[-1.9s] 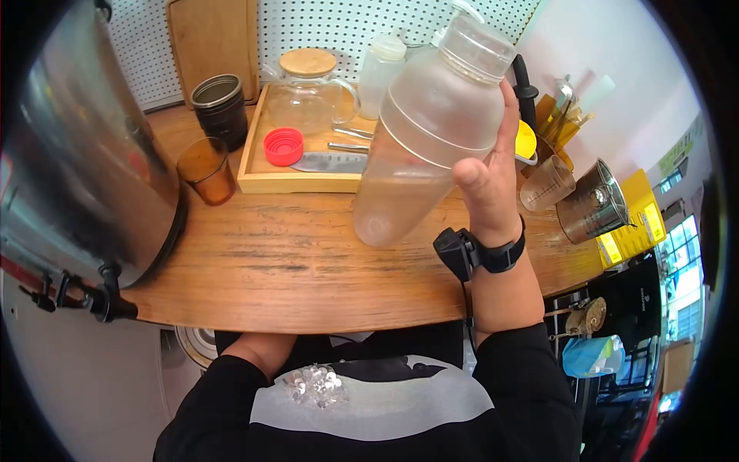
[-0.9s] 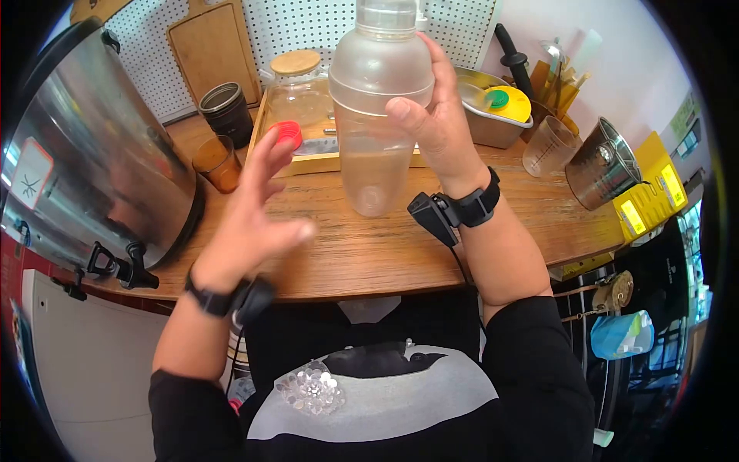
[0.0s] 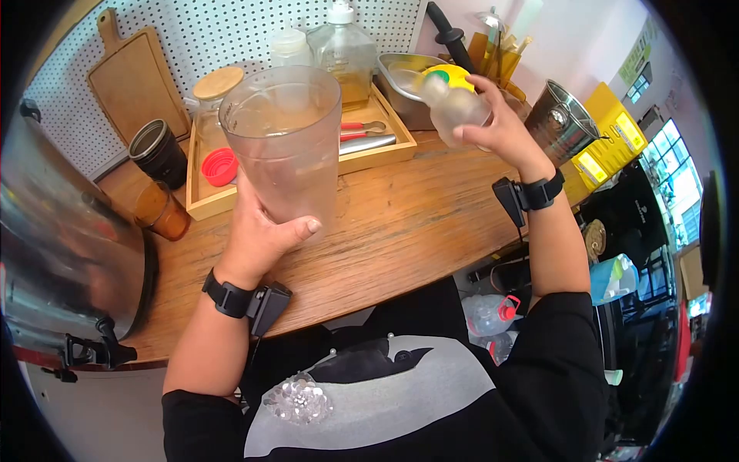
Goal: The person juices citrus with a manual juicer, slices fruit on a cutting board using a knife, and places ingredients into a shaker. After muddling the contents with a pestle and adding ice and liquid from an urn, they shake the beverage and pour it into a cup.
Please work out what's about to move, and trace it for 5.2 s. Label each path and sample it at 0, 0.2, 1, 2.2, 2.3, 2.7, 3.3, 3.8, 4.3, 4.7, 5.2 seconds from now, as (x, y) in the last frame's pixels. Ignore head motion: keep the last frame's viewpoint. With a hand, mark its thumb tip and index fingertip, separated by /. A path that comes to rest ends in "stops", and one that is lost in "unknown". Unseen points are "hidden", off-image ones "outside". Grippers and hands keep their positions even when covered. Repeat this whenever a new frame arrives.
translucent plastic shaker cup: (289, 152) (287, 154) (295, 147) (299, 104) (264, 110) (185, 156) (172, 160) (177, 161) (238, 120) (307, 145) (294, 149)
translucent domed shaker lid: (455, 110) (466, 130) stops
left hand: (323, 221)/(274, 139) (322, 222)/(271, 138) (320, 227)/(266, 132) (327, 210)/(305, 169) (328, 218)/(311, 179) (339, 237)/(331, 204) (343, 240)/(335, 210) (340, 236)/(332, 207) (311, 202)/(285, 158) (336, 235)/(293, 148) (319, 230)/(278, 161)
right hand: (457, 127)/(468, 75) (464, 146)/(472, 95) (423, 139)/(441, 90) (305, 162)/(307, 87) (276, 159)/(281, 78) (228, 177)/(196, 113) (218, 163)/(166, 119) (220, 163)/(176, 120) (259, 174)/(271, 79) (404, 174)/(411, 105) (585, 115)/(590, 122)

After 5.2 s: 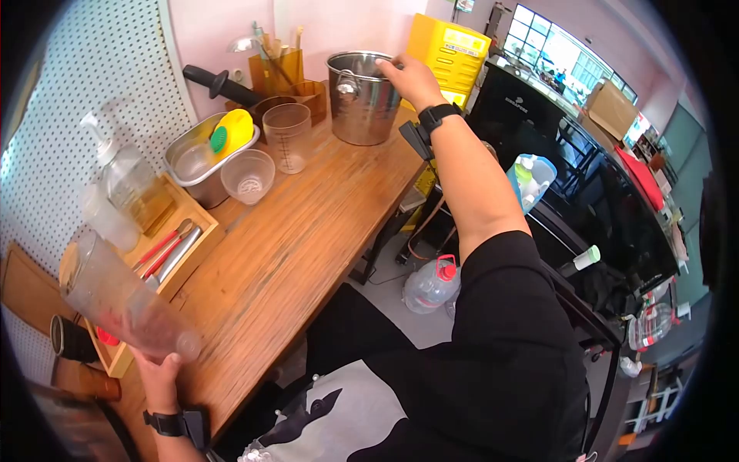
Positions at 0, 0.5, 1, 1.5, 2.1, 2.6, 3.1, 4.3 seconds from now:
translucent plastic shaker cup: (127, 300) (128, 301) (135, 296) (154, 284) (155, 291) (151, 294) (150, 286) (81, 354)
metal ice scoop: (372, 69) (379, 71) (371, 69) (214, 77) (180, 63) (370, 66) hidden hidden
left hand: (173, 355)/(130, 310) (178, 359)/(128, 312) (185, 356)/(133, 309) (194, 358)/(137, 308) (196, 364)/(139, 306) (194, 364)/(140, 306) (191, 358)/(135, 306) (189, 344)/(185, 332)
right hand: (378, 63)/(393, 64) (387, 59)/(391, 64) (437, 62)/(432, 68) (396, 4)/(377, 12) outside (405, 32)/(408, 32) (274, 140)/(276, 105) (99, 349)/(58, 339)

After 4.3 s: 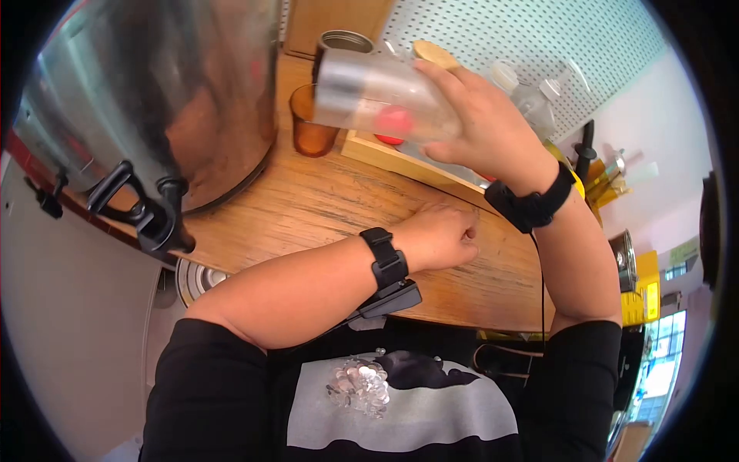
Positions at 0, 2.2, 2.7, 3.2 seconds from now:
translucent plastic shaker cup: (387, 98) (573, 224) stops
translucent domed shaker lid: hidden hidden (617, 198) (572, 167)

